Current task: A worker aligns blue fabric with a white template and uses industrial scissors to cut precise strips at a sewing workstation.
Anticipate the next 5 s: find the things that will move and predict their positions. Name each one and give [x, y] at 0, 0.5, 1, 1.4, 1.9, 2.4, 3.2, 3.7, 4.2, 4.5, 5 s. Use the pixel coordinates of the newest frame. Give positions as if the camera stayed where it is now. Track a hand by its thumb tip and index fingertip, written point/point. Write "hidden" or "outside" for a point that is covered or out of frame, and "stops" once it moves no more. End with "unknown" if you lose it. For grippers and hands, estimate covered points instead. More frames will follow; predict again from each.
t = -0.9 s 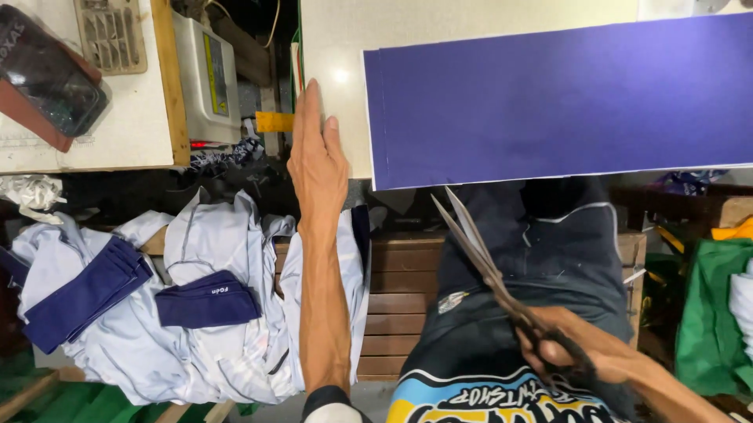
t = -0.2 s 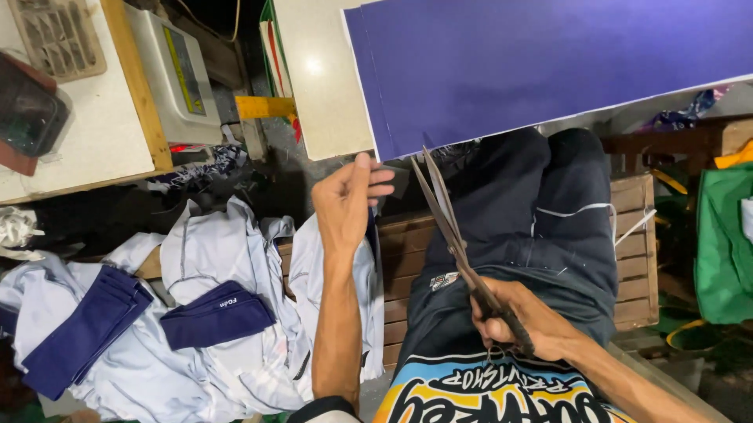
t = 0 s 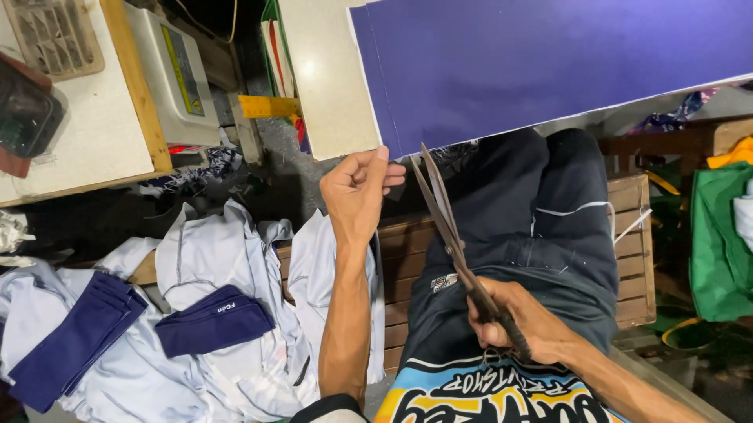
large metal scissors: [464, 270] [427, 244] [420, 241] [420, 242] [417, 228] [417, 220] [406, 173] [404, 172] [395, 147] [397, 146] [413, 148]
narrow blue fabric strip: hidden hidden hidden hidden hidden [375, 77] [375, 78] [375, 80] [375, 80] [376, 79] [380, 121]
left hand: [383, 148]/[395, 161] [383, 150]/[392, 159] [380, 153]/[389, 162] [378, 153]/[388, 163] [381, 151]/[390, 163] [381, 151]/[392, 161] [380, 150]/[390, 159] [380, 149]/[391, 159] [381, 149]/[390, 160] [381, 149]/[391, 160] [395, 189]/[398, 203]
right hand: [482, 330]/[484, 320] [427, 299]/[440, 296] [417, 292]/[433, 295] [415, 295]/[434, 297] [417, 276]/[429, 291] [412, 259]/[427, 284] [407, 205]/[421, 240] [400, 202]/[418, 235] [393, 173]/[412, 216] [394, 167]/[414, 212] [416, 192]/[437, 217]

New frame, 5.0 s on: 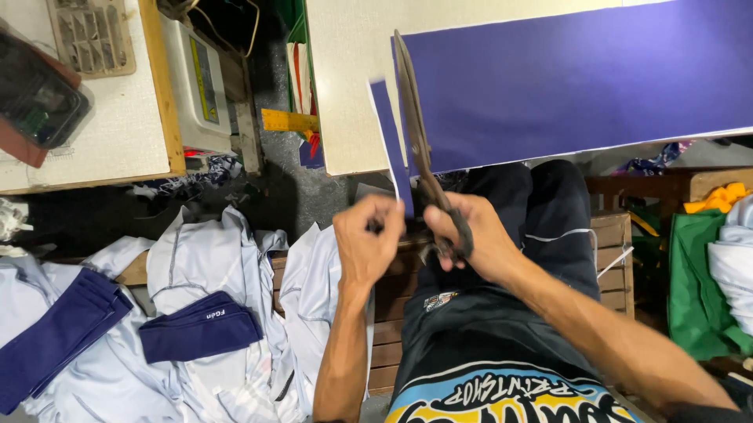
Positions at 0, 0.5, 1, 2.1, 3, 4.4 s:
large metal scissors: [424, 170] [727, 200] outside hidden hidden outside
blue fabric panel with white logo: [582, 85] [582, 85] [587, 95] [573, 163] [436, 314] [530, 114]
blue fabric panel: hidden hidden hidden hidden [411, 334] [709, 202]
narrow blue fabric strip: [391, 143] [431, 222] [562, 186] hidden hidden hidden
left hand: [403, 207]/[404, 221] [469, 226]/[465, 210] [529, 107]/[501, 62] [469, 277]/[499, 230] [449, 408]/[444, 409] [368, 148]/[394, 132]
right hand: [424, 212]/[441, 237] [668, 254]/[687, 265] outside outside [490, 259]/[482, 260] outside

